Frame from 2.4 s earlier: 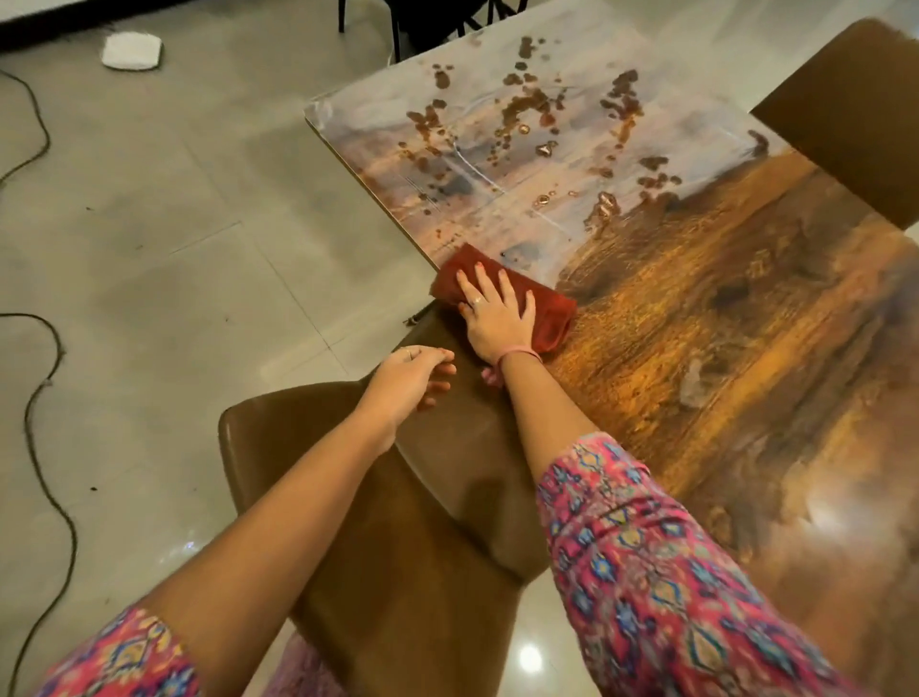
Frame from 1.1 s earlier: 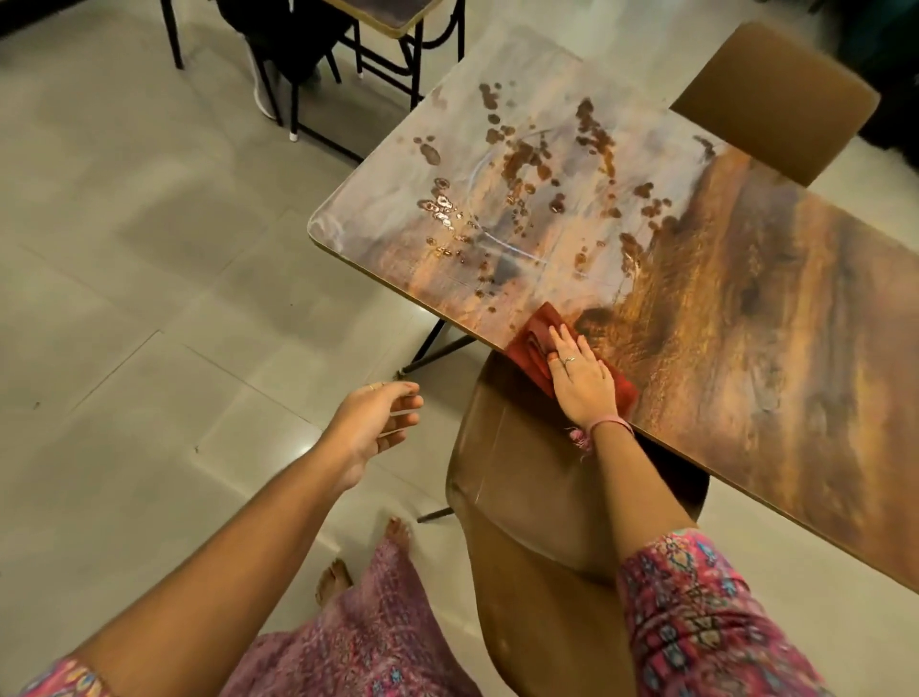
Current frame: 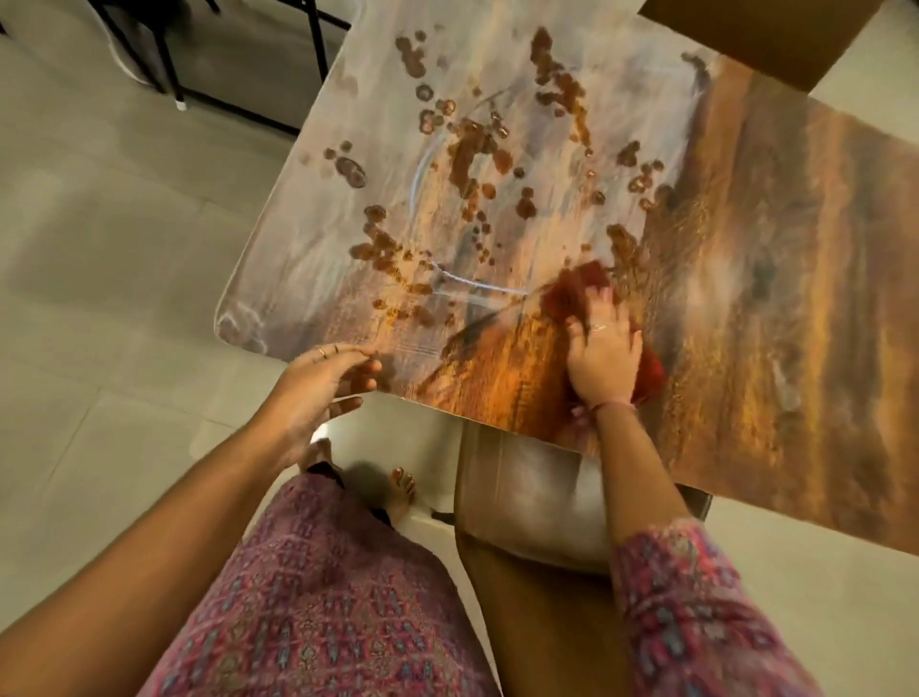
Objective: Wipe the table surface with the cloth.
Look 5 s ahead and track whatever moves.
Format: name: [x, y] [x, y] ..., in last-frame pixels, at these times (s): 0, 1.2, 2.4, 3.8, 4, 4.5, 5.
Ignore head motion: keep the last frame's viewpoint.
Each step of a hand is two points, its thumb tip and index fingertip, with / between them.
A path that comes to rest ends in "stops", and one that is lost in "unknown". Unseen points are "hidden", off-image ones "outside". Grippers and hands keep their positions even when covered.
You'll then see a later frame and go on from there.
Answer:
folded dark red cloth: [603, 335] [458, 319] [498, 282] [661, 133] [620, 201] [733, 63] [598, 115]
left hand: [363, 354]/[379, 352] [346, 242]/[362, 241] [606, 186]/[615, 207] [616, 251]/[603, 271] [614, 256]/[610, 267] [615, 255]/[619, 238] [620, 258]/[621, 243]
right hand: [575, 323]/[591, 291] [420, 322]/[435, 283] [490, 303]/[469, 298] [627, 156]/[623, 127] [593, 228]/[580, 197] [710, 40]/[718, 35] [586, 134]/[569, 112]

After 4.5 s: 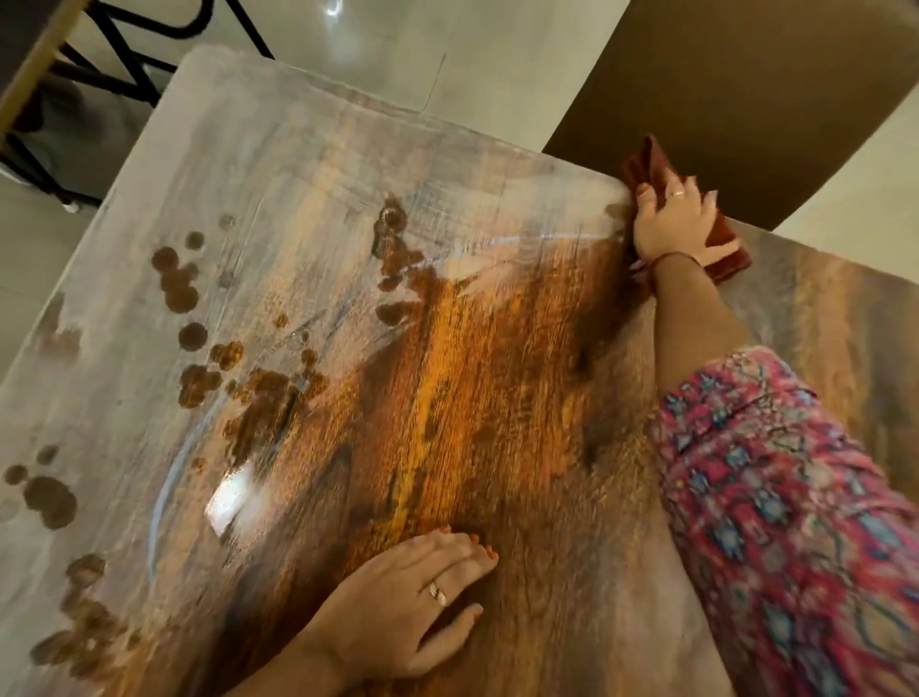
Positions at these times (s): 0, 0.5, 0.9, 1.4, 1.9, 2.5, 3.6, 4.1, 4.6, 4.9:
folded dark red cloth: [684, 216] [469, 344] [635, 224] [615, 255] [395, 371] [486, 236] [484, 241] [408, 413] [371, 381] [252, 645]
left hand: [478, 617]/[495, 563] [483, 634]/[498, 573] [479, 636]/[497, 565] [476, 635]/[496, 570] [474, 634]/[492, 577] [473, 640]/[493, 576] [474, 631]/[493, 575] [445, 631]/[466, 610] outside/[209, 687] outside
right hand: [648, 189]/[663, 172] [449, 380]/[428, 337] [594, 213]/[607, 187] [576, 245]/[594, 212] [368, 423]/[340, 379] [443, 249]/[446, 208] [461, 259]/[448, 210] [395, 461]/[354, 416] [328, 399]/[339, 340] outside/[195, 641]

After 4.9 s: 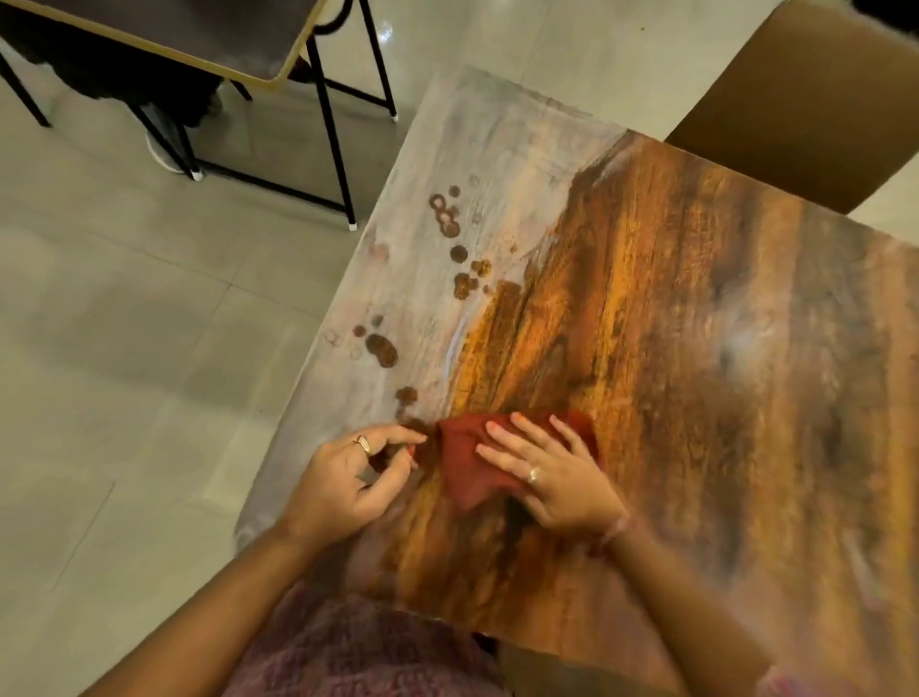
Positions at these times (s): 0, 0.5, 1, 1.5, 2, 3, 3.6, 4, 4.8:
folded dark red cloth: [515, 454] [381, 493] [499, 554] [273, 574] [361, 371] [326, 518] [419, 366] [477, 335] [386, 254]
left hand: [410, 449]/[425, 435] [230, 472]/[240, 466] [193, 474]/[200, 464] [172, 482]/[177, 469] [222, 488]/[248, 488] [255, 458]/[276, 464] [266, 437]/[278, 461] [270, 433]/[278, 464] [267, 438]/[263, 481]
right hand: [514, 493]/[479, 448] [345, 525]/[361, 455] [457, 529]/[499, 496] [256, 613]/[237, 562] [329, 394]/[336, 344] [299, 561]/[298, 502] [386, 377]/[404, 336] [451, 340]/[466, 301] [357, 262]/[374, 224]

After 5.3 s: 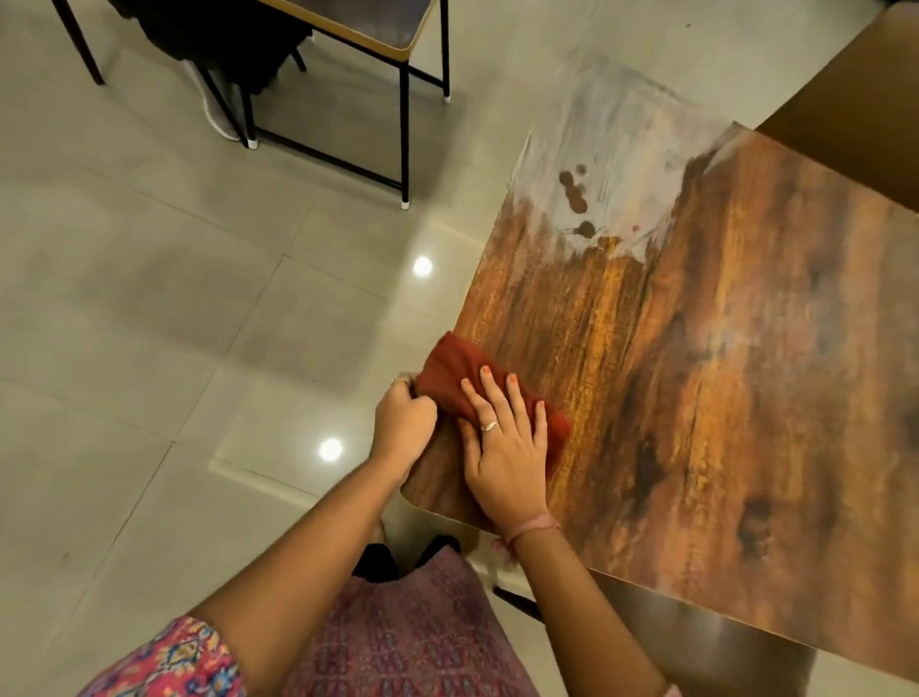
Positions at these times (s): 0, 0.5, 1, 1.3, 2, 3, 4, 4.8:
folded dark red cloth: [491, 402] [568, 207] [544, 275] [561, 162] [581, 200] [618, 234] [621, 202] [568, 225]
left hand: [425, 399]/[437, 381] [477, 270]/[472, 265] [472, 270]/[477, 267] [473, 255]/[475, 262] [493, 227]/[485, 244] [499, 234]/[494, 204] [503, 233]/[496, 203] [507, 229]/[493, 216]
right hand: [465, 425]/[467, 384] [549, 212]/[552, 179] [519, 292]/[513, 260] [537, 168]/[533, 128] [552, 195]/[555, 166] [598, 249]/[592, 211] [596, 205]/[601, 171] [537, 226]/[533, 207]

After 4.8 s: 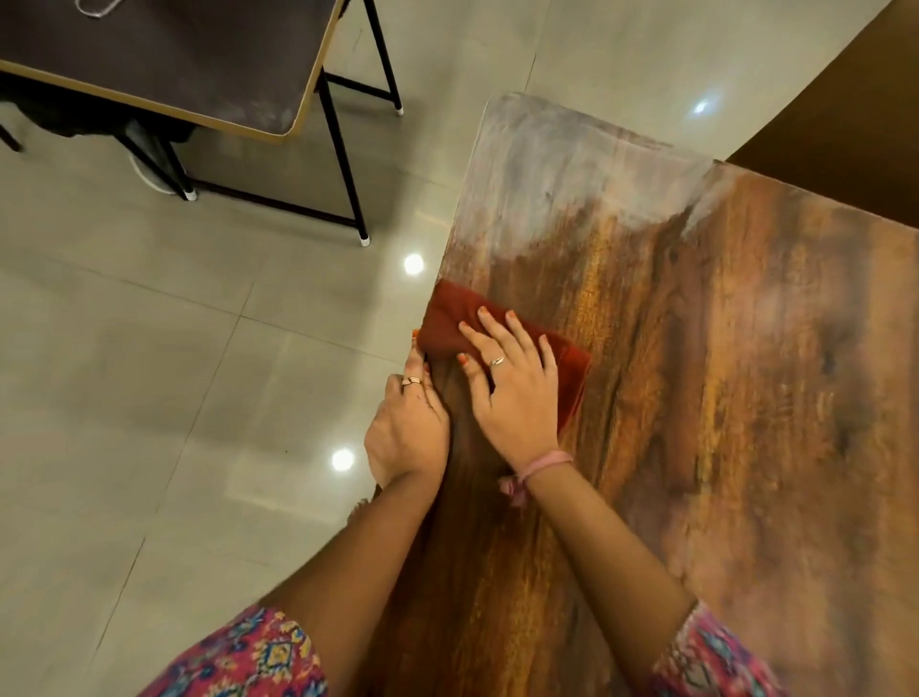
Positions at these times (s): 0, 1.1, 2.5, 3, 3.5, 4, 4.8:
folded dark red cloth: [503, 352] [532, 189] [699, 247] [598, 198] [639, 175] [690, 163] [535, 119]
left hand: [424, 372]/[413, 342] [419, 379]/[404, 333] [470, 233]/[437, 232] [459, 235]/[440, 228] [459, 234]/[436, 226] [457, 234]/[439, 231] [460, 231]/[436, 222]
right hand: [463, 360]/[458, 330] [498, 188]/[507, 153] [672, 233]/[689, 208] [580, 210]/[576, 171] [614, 172]/[617, 140] [659, 147]/[682, 121] [505, 121]/[520, 83]

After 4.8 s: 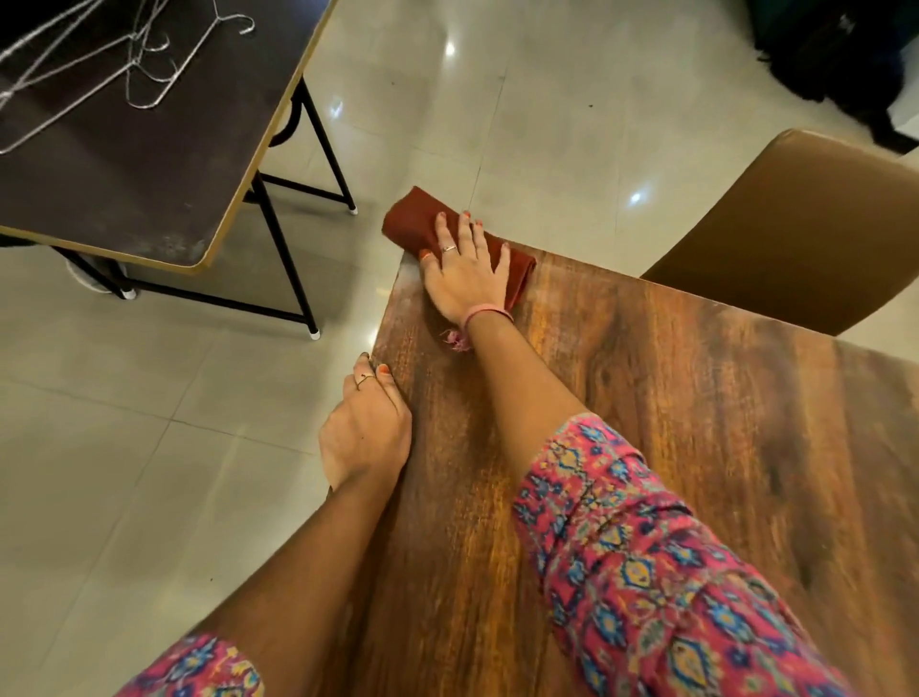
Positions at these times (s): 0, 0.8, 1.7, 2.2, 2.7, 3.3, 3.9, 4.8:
folded dark red cloth: [458, 247] [431, 237] [462, 333] [529, 257] [557, 371] [502, 382] [465, 439] [309, 641]
left hand: [379, 366]/[358, 351] [360, 367]/[374, 389] [367, 374]/[368, 379] [370, 375]/[364, 365] [371, 378]/[360, 361] [373, 379]/[357, 353] [346, 374]/[353, 386] [213, 643]/[289, 649]
right hand: [428, 251]/[442, 214] [404, 234]/[413, 201] [435, 333]/[455, 293] [510, 246]/[518, 222] [541, 375]/[532, 331] [482, 400]/[469, 355] [430, 465]/[426, 412] [273, 674]/[263, 598]

